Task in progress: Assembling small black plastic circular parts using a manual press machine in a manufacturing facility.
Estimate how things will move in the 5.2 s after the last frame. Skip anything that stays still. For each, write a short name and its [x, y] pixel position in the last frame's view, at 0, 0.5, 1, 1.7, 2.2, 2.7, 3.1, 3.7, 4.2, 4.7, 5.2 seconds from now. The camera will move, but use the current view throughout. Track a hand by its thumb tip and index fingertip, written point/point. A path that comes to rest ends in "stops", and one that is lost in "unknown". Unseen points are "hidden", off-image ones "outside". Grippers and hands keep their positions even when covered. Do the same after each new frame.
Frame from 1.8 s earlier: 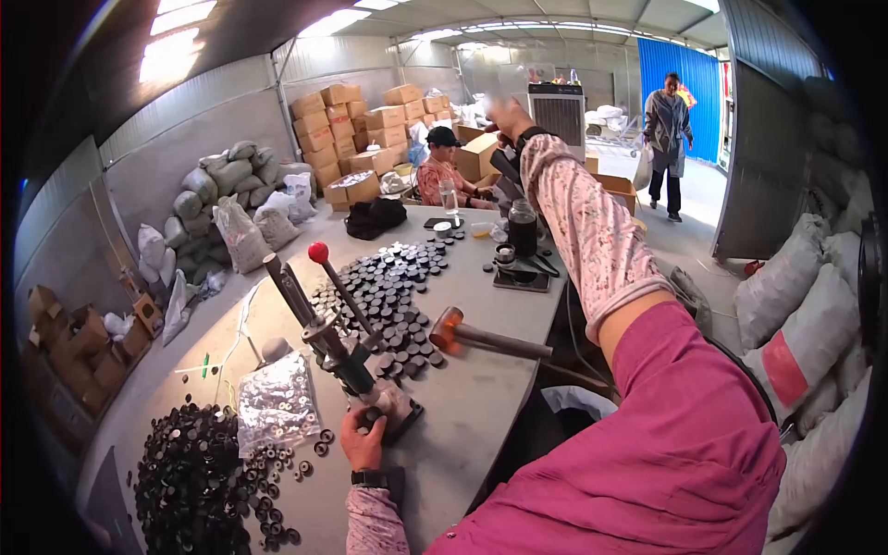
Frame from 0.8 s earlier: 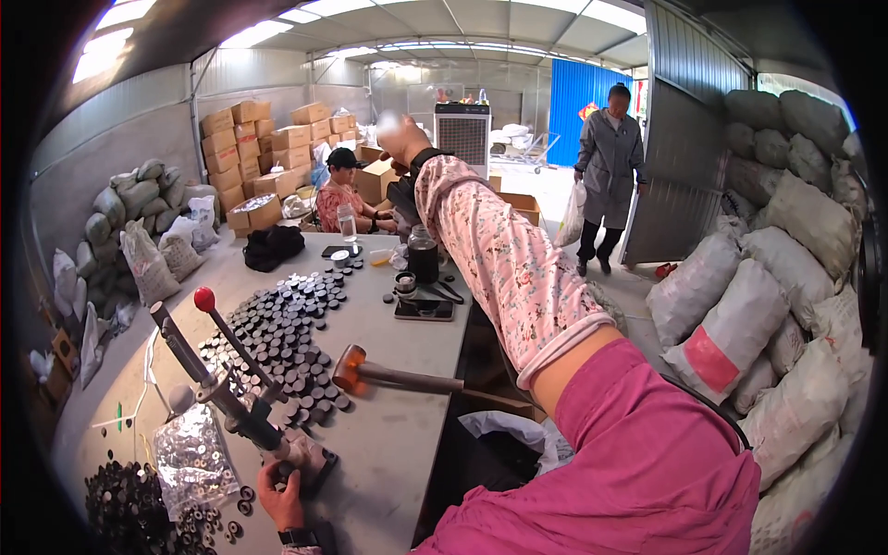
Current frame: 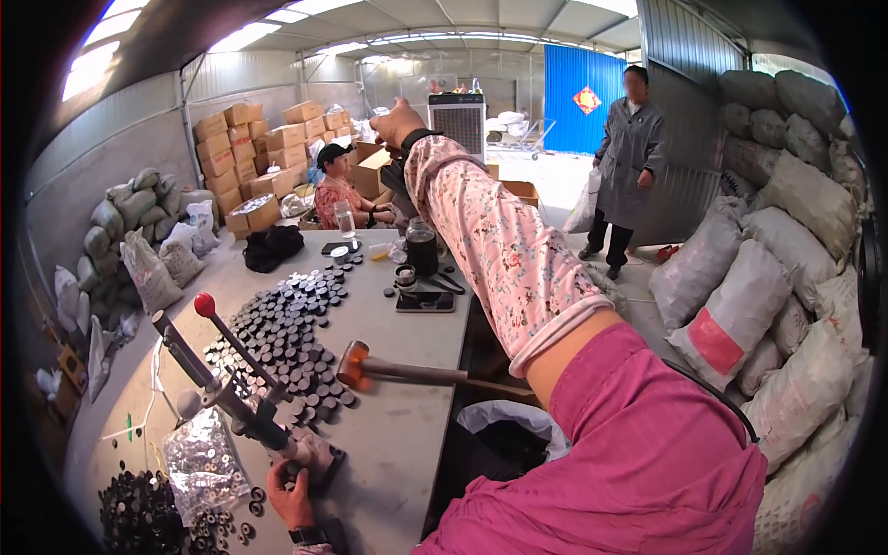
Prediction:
black plastic disc: [290, 473] [288, 476] [290, 469] [291, 473] [286, 470] [288, 470] [292, 468] [292, 471] [281, 474] [293, 494] [347, 535]
black plastic disc: hidden hidden hidden hidden [438, 438] [400, 458] [406, 458] [407, 461] [406, 460] [404, 459] [333, 523]
left hand: [305, 474]/[290, 465] [304, 478]/[290, 469] [300, 470]/[289, 462] [299, 475]/[287, 466] [296, 473]/[283, 463] [300, 472]/[288, 464] [304, 470]/[291, 463] [302, 474]/[289, 466] [293, 477]/[279, 466] [305, 486]/[291, 479] [314, 522]/[335, 515]
right hand: [374, 125]/[399, 99] [369, 132]/[399, 117] [502, 228]/[503, 223] [494, 418]/[493, 421] [434, 445]/[429, 434] [401, 465]/[397, 457] [404, 464]/[400, 457] [406, 465]/[401, 459] [400, 467]/[399, 457] [406, 461]/[403, 457] [339, 530]/[319, 527]

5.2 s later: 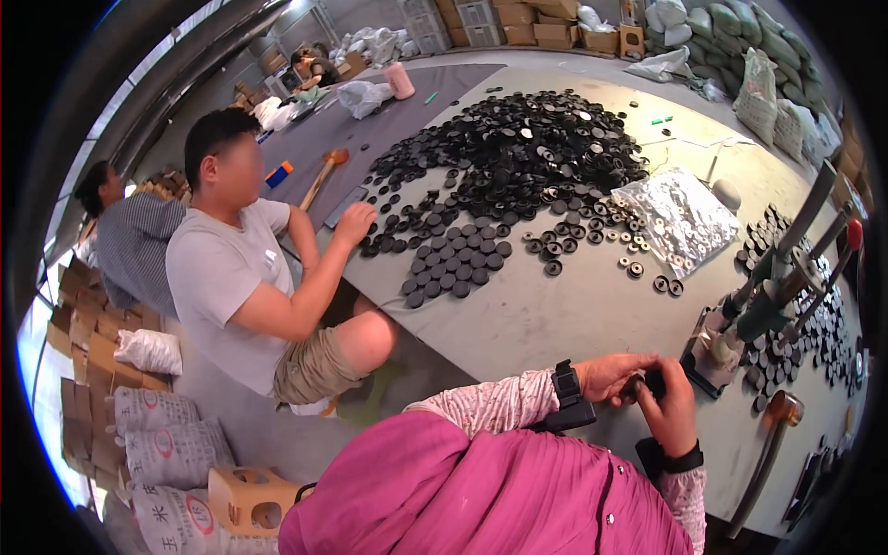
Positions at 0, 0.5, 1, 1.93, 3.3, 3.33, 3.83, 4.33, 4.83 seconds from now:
black plastic disc: [631, 386] [637, 384] [634, 390] [624, 348] [665, 429] [664, 429] [679, 449] [656, 427] [689, 340]
black plastic disc: [655, 382] [663, 377] [662, 386] hidden hidden hidden hidden [674, 450] [723, 361]
left hand: [653, 355]/[654, 377] [652, 371]/[662, 373] [654, 376]/[662, 382] [636, 327]/[617, 352] [687, 416]/[659, 431] [687, 416]/[660, 431] [672, 448]/[686, 442] [658, 446]/[677, 436] [703, 360]/[706, 342]
right hand: [645, 386]/[652, 365] [649, 386]/[657, 360] [645, 393]/[655, 367] [638, 533]/[640, 537] [612, 503]/[599, 504] [612, 503]/[599, 504] [655, 540]/[653, 541] [667, 462]/[690, 443] [720, 375]/[730, 362]

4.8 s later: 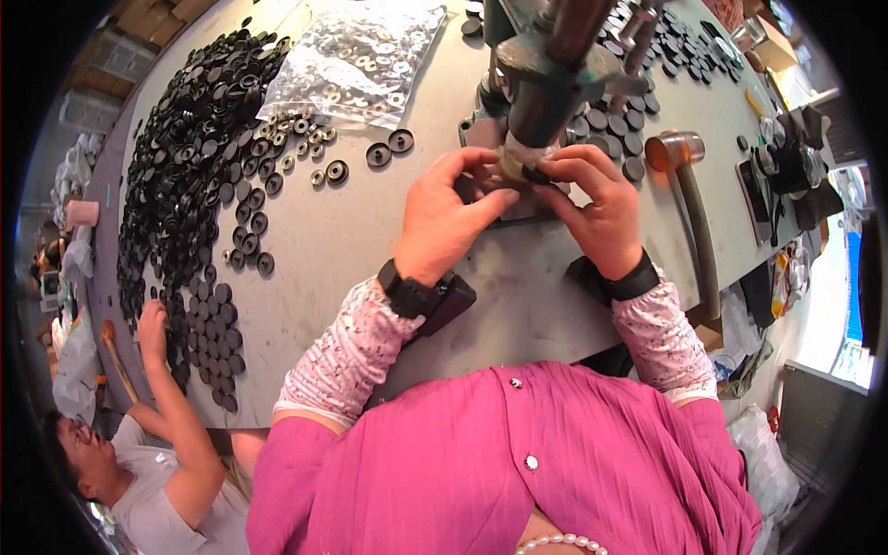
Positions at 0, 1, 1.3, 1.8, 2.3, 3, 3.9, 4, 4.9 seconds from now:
press lever with red knob: hidden hidden [664, 175] [699, 93] hidden hidden hidden hidden hidden
black plastic disc: [468, 187] [507, 157] [435, 153] [457, 170] [479, 204] [492, 206] [499, 204] stops
left hand: [507, 195]/[494, 167] [534, 174]/[516, 139] [435, 169]/[455, 128] [444, 189]/[483, 141] [486, 197]/[499, 204] [508, 204]/[503, 191] [513, 208]/[506, 192] stops

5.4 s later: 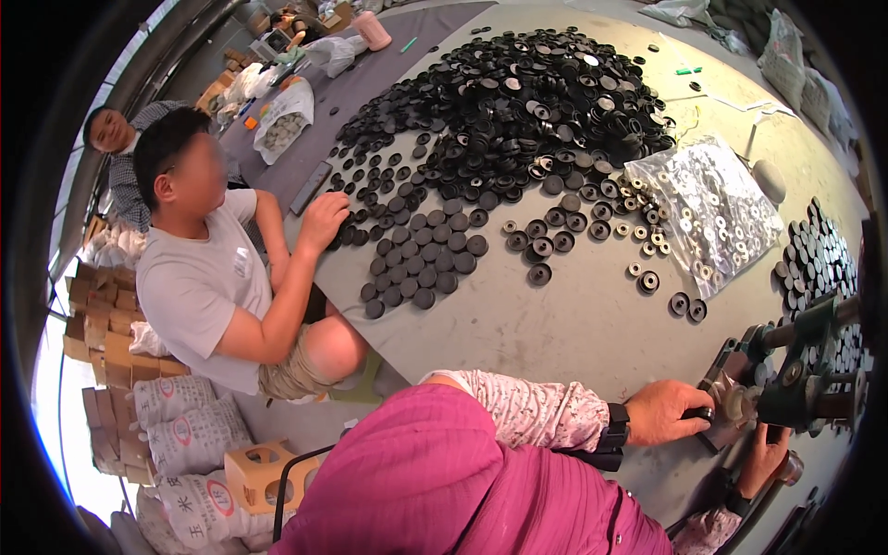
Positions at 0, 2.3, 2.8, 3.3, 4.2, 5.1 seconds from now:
left hand: [702, 426]/[705, 409] [721, 441]/[759, 342] [711, 417]/[731, 344] [706, 389]/[718, 343] [707, 383]/[717, 346] [699, 382]/[710, 345]
right hand: [765, 422]/[777, 407] [714, 554]/[727, 546] unknown

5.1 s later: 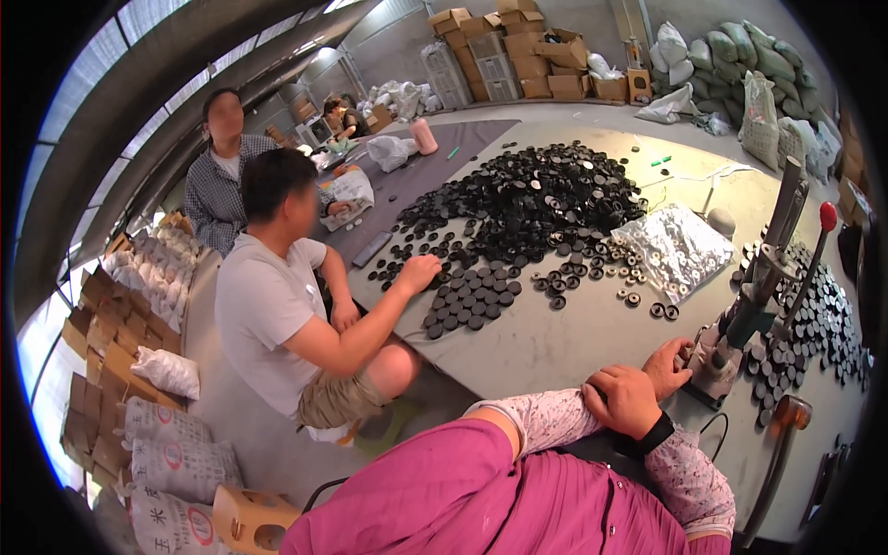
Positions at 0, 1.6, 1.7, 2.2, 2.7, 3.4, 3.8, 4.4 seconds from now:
left hand: [686, 373]/[688, 343] [684, 376]/[688, 345] [684, 375]/[688, 345] [684, 374]/[689, 344] [476, 337]/[478, 327] [560, 354]/[568, 343] [652, 377]/[660, 385] [549, 318]/[534, 290]
right hand: [587, 392]/[593, 389] [581, 396]/[591, 394] [582, 396]/[589, 393] [582, 396]/[591, 393] [581, 415]/[574, 385] [594, 407]/[587, 385] [628, 361]/[627, 353] [655, 382]/[652, 375]

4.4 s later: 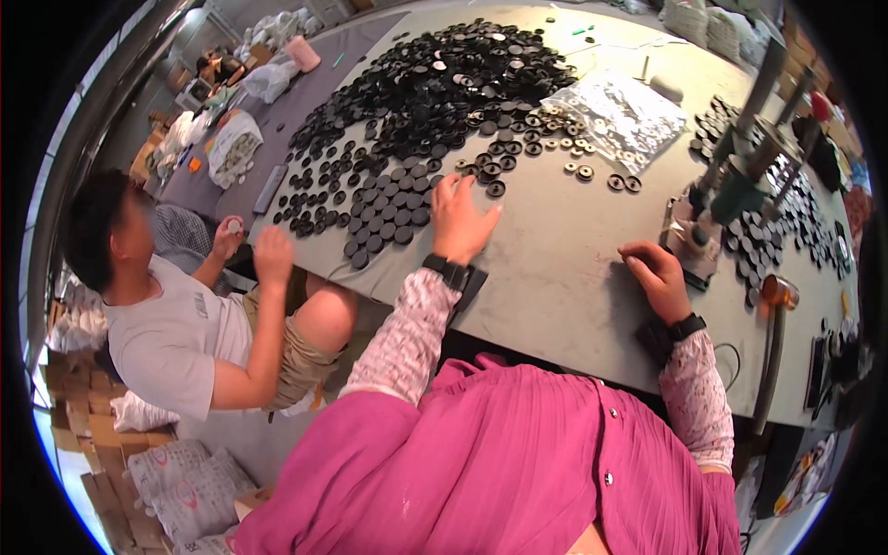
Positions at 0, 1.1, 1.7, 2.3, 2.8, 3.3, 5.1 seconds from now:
bunch of black plastic discs: [390, 208] [390, 208] [492, 229] [523, 237] [544, 246] [545, 224] [544, 209]
left hand: [485, 208]/[459, 179] [473, 201]/[447, 169] [481, 230]/[475, 194] [523, 240]/[511, 196] [551, 331]/[566, 269] [543, 281]/[562, 246] [572, 245]/[573, 222]
right hand: [628, 261]/[622, 254] [628, 274]/[624, 265] [627, 275]/[621, 265] [625, 275]/[620, 265] [627, 273]/[622, 266] [626, 272]/[623, 265] [655, 274]/[654, 259]

